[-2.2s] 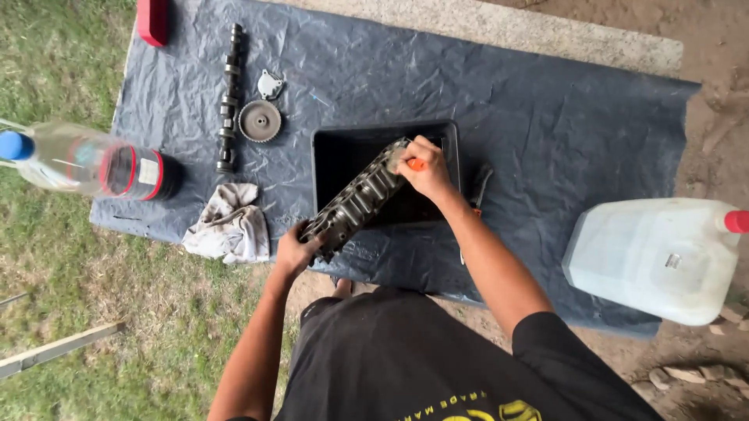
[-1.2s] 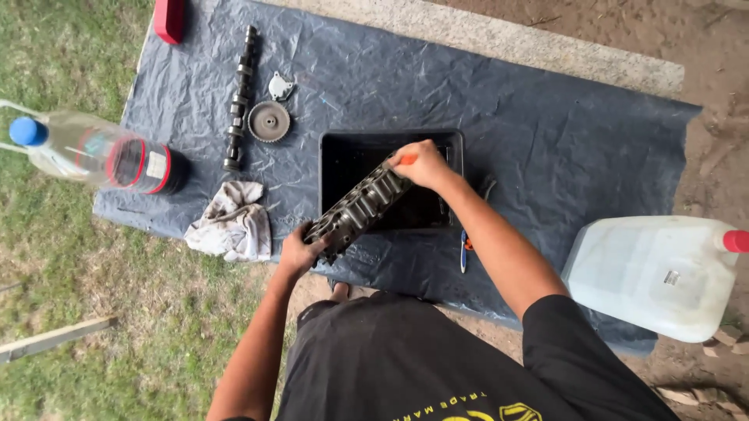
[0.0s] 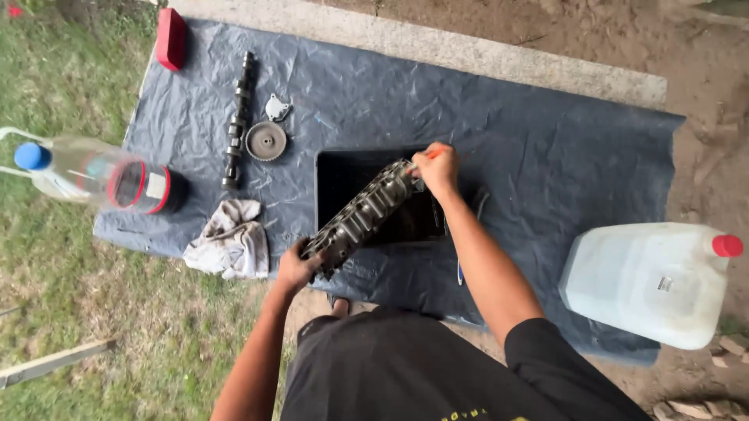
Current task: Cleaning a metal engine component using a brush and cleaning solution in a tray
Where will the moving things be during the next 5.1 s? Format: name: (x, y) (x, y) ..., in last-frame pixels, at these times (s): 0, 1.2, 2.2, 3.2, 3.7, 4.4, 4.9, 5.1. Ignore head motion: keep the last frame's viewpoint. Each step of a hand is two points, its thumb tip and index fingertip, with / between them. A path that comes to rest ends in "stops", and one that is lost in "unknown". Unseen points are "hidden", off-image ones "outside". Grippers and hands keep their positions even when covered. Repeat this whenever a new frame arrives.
paintbrush with orange handle: (421, 160) (432, 160) (423, 178) (422, 176) (413, 189) (420, 174) (426, 184) (427, 187)
left hand: (328, 248)/(310, 236) (330, 245)/(312, 236) (325, 242)/(315, 238) (317, 231)/(313, 246) (316, 231)/(314, 245) (317, 233)/(315, 245) (325, 245)/(314, 242) (328, 247)/(313, 241)
right hand: (420, 154)/(421, 153) (423, 153)/(426, 154) (416, 173)/(421, 173) (417, 176)/(419, 174) (410, 195)/(414, 201) (414, 174)/(419, 181) (415, 187)/(418, 186) (420, 186)/(424, 187)

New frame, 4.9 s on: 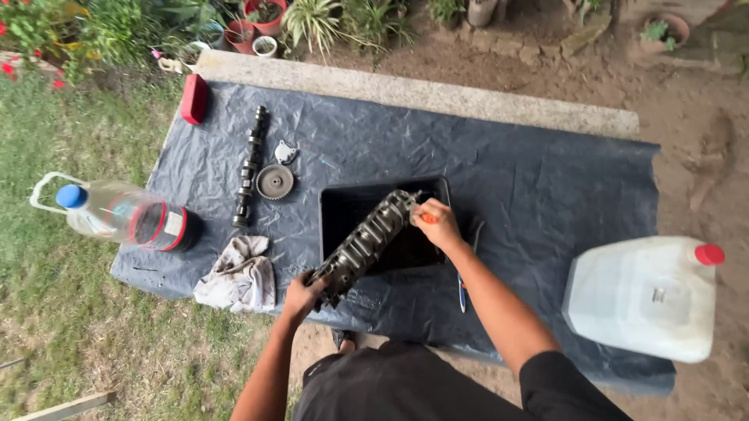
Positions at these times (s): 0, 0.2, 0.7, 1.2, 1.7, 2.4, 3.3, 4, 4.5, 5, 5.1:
paintbrush with orange handle: (423, 216) (424, 220) (420, 225) (424, 219) (418, 228) (428, 222) (411, 239) (405, 250) (409, 242) (384, 277) (387, 267)
right hand: (413, 220)/(415, 218) (417, 219)/(421, 219) (416, 225)/(418, 223) (418, 217)/(421, 215) (409, 226)/(414, 225) (414, 224)/(418, 221) (403, 234)/(409, 233) (397, 247)/(406, 245) (394, 246)/(404, 248) (375, 272)/(383, 274) (380, 263)/(388, 266)

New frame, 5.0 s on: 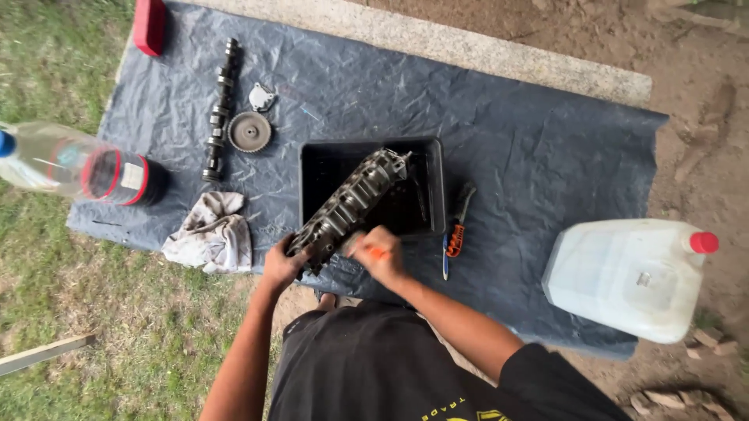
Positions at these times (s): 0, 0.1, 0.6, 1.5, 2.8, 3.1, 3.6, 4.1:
paintbrush with orange handle: (365, 248) (369, 237) (376, 222) (368, 227) (368, 228) (355, 244) (376, 220) (377, 214)
left hand: (316, 247)/(301, 238) (314, 247)/(300, 239) (309, 239)/(301, 237) (299, 232)/(299, 244) stops
right hand: (357, 242)/(365, 245) (362, 232)/(370, 237) (364, 222)/(373, 227) (354, 229)/(360, 235) (363, 222)/(373, 229) (351, 233)/(360, 241) (368, 213)/(378, 218) (371, 209)/(379, 216)

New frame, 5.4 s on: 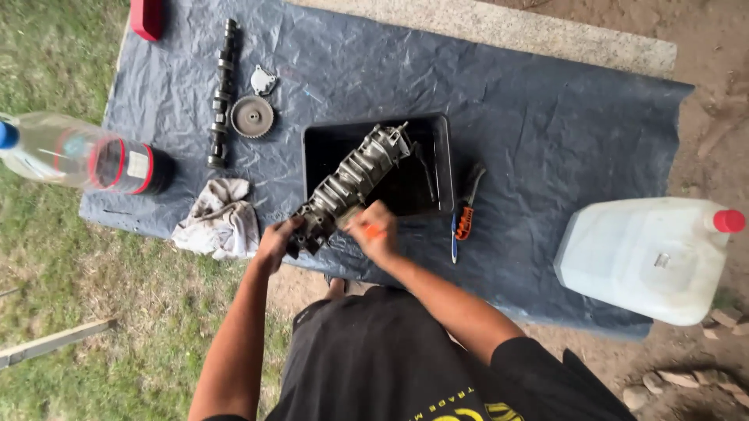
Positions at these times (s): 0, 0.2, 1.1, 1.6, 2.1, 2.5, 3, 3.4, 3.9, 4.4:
paintbrush with orange handle: (362, 226) (385, 201) (374, 204) (366, 216) (361, 223) (378, 195) (377, 201) (389, 182) (364, 215) (366, 199)
right hand: (352, 214)/(364, 220) (369, 196)/(379, 202) (367, 198)/(377, 207) (355, 211)/(364, 223) (355, 218)/(364, 228) (378, 190)/(386, 200) (372, 194)/(381, 202) (384, 178)/(391, 188) (355, 211)/(363, 218) (360, 193)/(370, 196)

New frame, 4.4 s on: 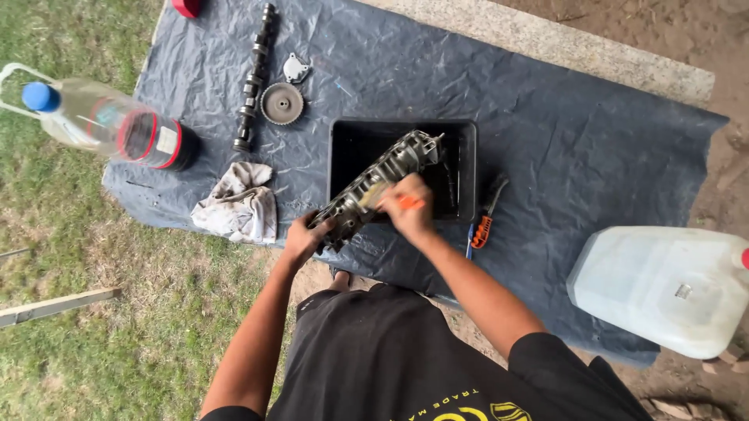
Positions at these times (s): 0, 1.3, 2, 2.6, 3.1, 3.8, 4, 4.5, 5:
paintbrush with orange handle: (392, 200) (383, 206) (389, 214) (391, 215) (403, 207) (389, 181) (384, 183) (395, 206) (381, 183)
right hand: (387, 193)/(396, 197) (381, 190)/(389, 199) (385, 206)/(393, 211) (391, 201)/(397, 210) (395, 202)/(398, 206) (382, 178)/(389, 187) (376, 183)/(386, 191) (386, 191)/(396, 194) (375, 181)/(383, 181)

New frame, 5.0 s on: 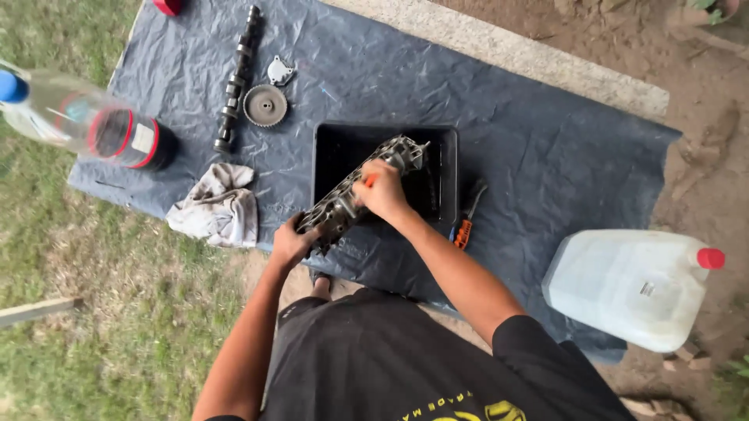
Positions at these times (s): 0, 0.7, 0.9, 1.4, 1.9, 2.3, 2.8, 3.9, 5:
paintbrush with orange handle: (366, 185) (368, 185) (363, 192) (387, 195) (391, 189) (374, 174) (363, 151) (373, 172) (401, 207)
right hand: (360, 183)/(368, 182) (363, 192)/(370, 193) (360, 182)/(370, 184) (380, 190)/(387, 192) (384, 188)/(388, 186) (368, 180)/(366, 172) (358, 166)/(355, 159) (370, 174)/(370, 172) (395, 207)/(396, 206)

